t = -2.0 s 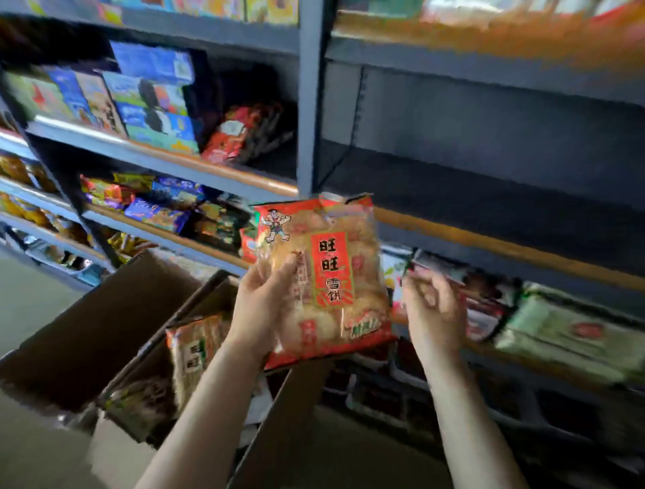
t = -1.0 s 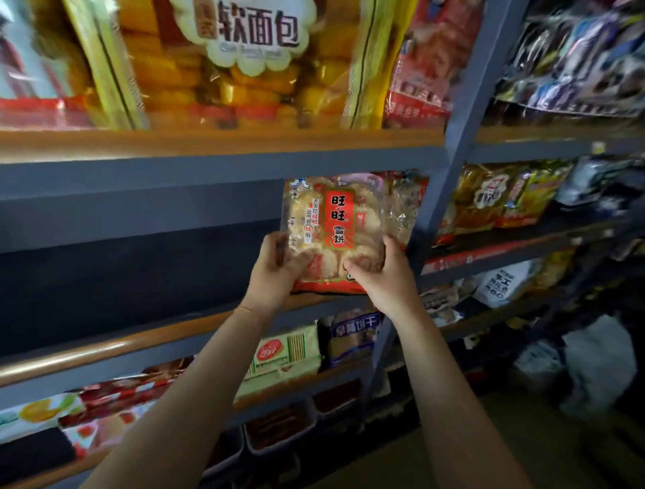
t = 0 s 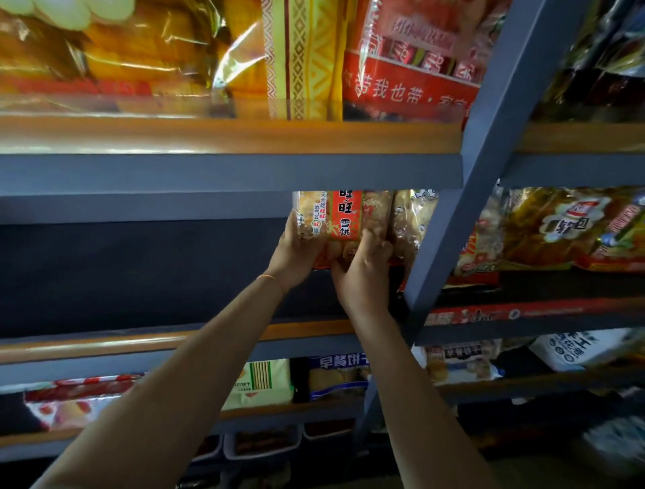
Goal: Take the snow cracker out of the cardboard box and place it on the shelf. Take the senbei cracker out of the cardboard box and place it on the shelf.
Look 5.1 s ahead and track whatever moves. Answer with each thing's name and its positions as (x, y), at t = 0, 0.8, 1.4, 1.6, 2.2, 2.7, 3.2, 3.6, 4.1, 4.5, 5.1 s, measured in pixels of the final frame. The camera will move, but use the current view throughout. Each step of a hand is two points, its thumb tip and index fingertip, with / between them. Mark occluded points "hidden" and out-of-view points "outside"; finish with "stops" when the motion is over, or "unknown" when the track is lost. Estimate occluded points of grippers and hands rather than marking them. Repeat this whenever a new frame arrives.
orange and green senbei cracker pack: outside outside outside outside outside outside outside (202, 235) (237, 194) (260, 186) (259, 192)
left hand: (323, 235)/(312, 215) (141, 301)/(159, 305) outside outside outside outside outside (169, 281)/(166, 273) (219, 215)/(211, 203) (245, 207)/(234, 192) (246, 204)/(235, 194)
right hand: (333, 256)/(364, 229) (204, 289)/(200, 278) outside outside outside outside outside (220, 270)/(237, 247) (234, 210)/(247, 210) (269, 209)/(275, 201) (256, 219)/(279, 189)

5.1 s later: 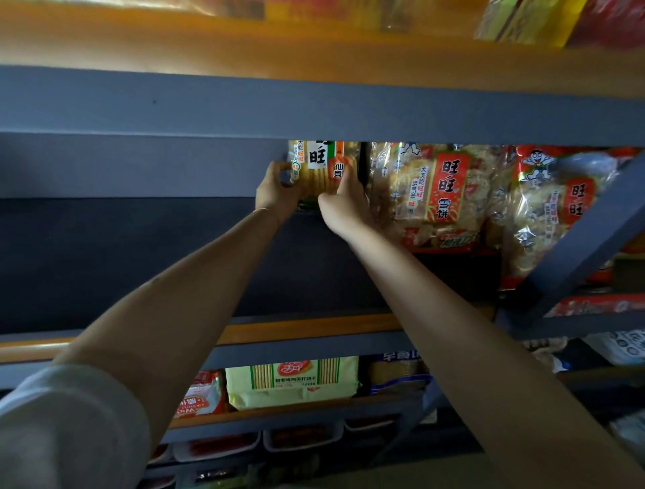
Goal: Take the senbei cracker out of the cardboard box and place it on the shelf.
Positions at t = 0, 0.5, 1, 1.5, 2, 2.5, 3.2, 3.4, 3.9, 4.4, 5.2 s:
orange and green senbei cracker pack: outside outside outside outside outside outside (198, 240) (289, 200) (322, 187) (330, 182) (315, 176)
left hand: (307, 181)/(292, 169) (292, 184)/(277, 174) outside outside outside outside (155, 295)/(136, 276) (261, 223)/(235, 207) (305, 188)/(288, 184) (312, 188)/(297, 179) (179, 236)/(182, 225)
right hand: (327, 197)/(349, 163) (325, 207)/(325, 191) outside outside outside outside (214, 275)/(233, 265) (297, 220)/(314, 215) (337, 185)/(355, 185) (327, 185)/(370, 181) (222, 233)/(227, 219)

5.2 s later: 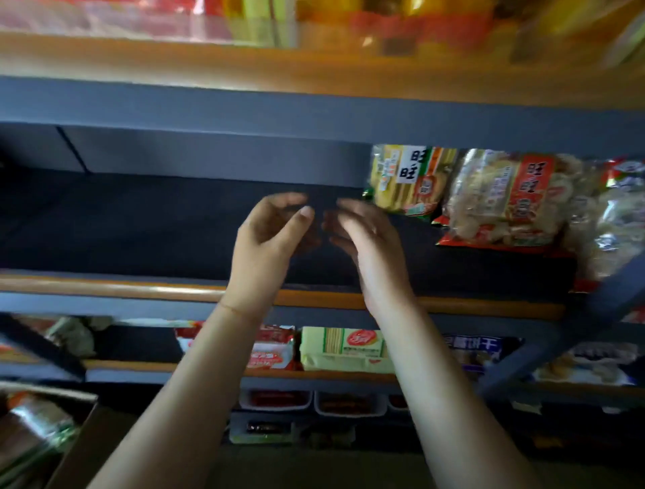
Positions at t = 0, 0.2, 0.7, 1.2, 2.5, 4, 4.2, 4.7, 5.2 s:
orange and green senbei cracker pack: (42, 418) (42, 418) (53, 416) (74, 414) (348, 256) (381, 180) (382, 182) (393, 183) (432, 181)
left hand: (305, 214)/(308, 206) (157, 318)/(164, 316) outside outside (304, 326)/(287, 295) (393, 191)/(380, 183) (395, 193)/(383, 186) (394, 199)/(376, 196) (79, 363)/(97, 370)
right hand: (336, 215)/(336, 203) (172, 307)/(162, 313) (18, 457)/(21, 446) (15, 448)/(33, 432) (341, 298)/(349, 297) (429, 223)/(438, 200) (429, 225)/(440, 202) (418, 222)/(431, 213) (120, 337)/(119, 334)

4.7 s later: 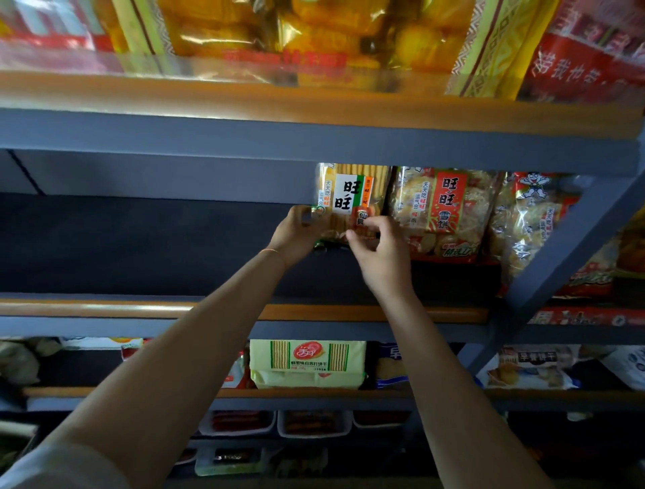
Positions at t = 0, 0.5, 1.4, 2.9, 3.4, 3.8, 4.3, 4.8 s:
orange and green senbei cracker pack: (351, 200) (388, 197) (388, 197) (388, 197) hidden hidden hidden hidden
orange and green senbei cracker pack: outside outside outside (268, 256) (355, 212) (352, 208) (360, 205) (360, 205)
left hand: (329, 213)/(316, 211) outside/(18, 392) outside (218, 290)/(224, 271) (337, 232)/(331, 216) (334, 221)/(320, 206) (320, 223)/(301, 203) (41, 453)/(45, 462)
right hand: (348, 233)/(361, 225) (43, 355)/(42, 352) outside (279, 287)/(294, 283) (359, 243)/(391, 221) (353, 245)/(390, 218) (353, 248)/(398, 224) (62, 422)/(77, 406)

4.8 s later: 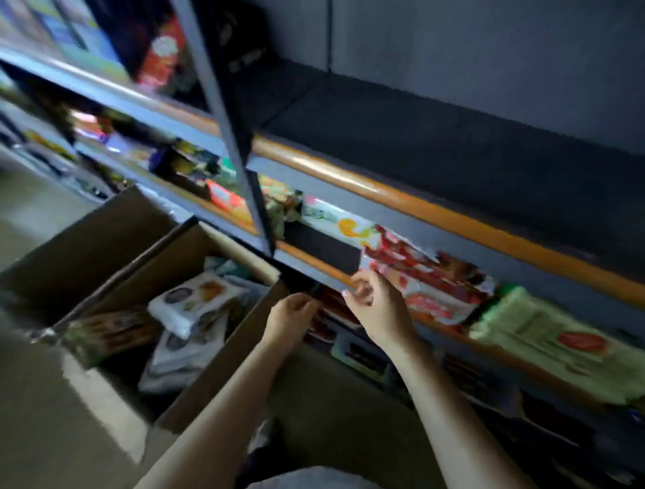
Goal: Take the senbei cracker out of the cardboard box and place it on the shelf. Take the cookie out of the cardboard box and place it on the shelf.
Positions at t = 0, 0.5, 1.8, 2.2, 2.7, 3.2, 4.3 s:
orange and green senbei cracker pack: (111, 335) (109, 331) (250, 252) (429, 256) outside outside outside
white cookie pack: (197, 300) (198, 302) hidden (224, 302) stops
left hand: (317, 305)/(320, 313) (98, 335)/(66, 328) (158, 276)/(177, 270) (380, 279)/(379, 263) outside outside outside
right hand: (344, 291)/(353, 283) (166, 330)/(174, 331) (213, 256)/(210, 258) (410, 289)/(409, 279) outside outside outside

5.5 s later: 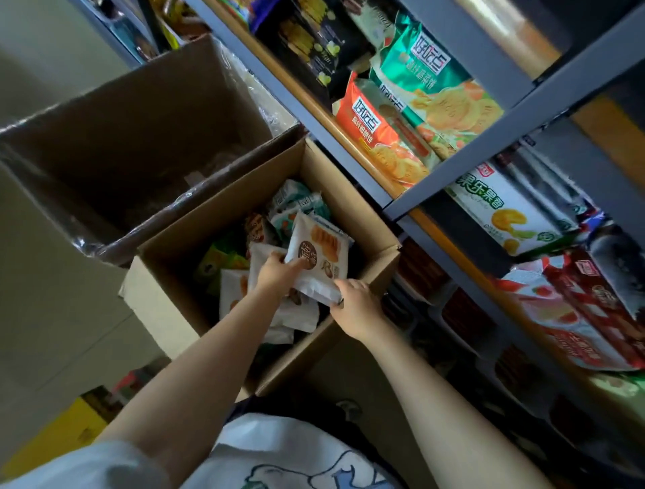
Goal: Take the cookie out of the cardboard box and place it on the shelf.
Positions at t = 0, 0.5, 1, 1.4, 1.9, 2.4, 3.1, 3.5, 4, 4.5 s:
white cookie pack: (319, 257) (329, 240) (614, 289) outside outside outside outside outside outside hidden
left hand: (308, 258)/(291, 259) (310, 213)/(287, 195) outside/(623, 233) outside outside outside outside outside (499, 279)/(514, 293) (264, 290)/(233, 279)
right hand: (331, 301)/(334, 278) (392, 233)/(405, 219) outside outside outside outside outside outside (593, 335)/(603, 306) (297, 294)/(307, 281)

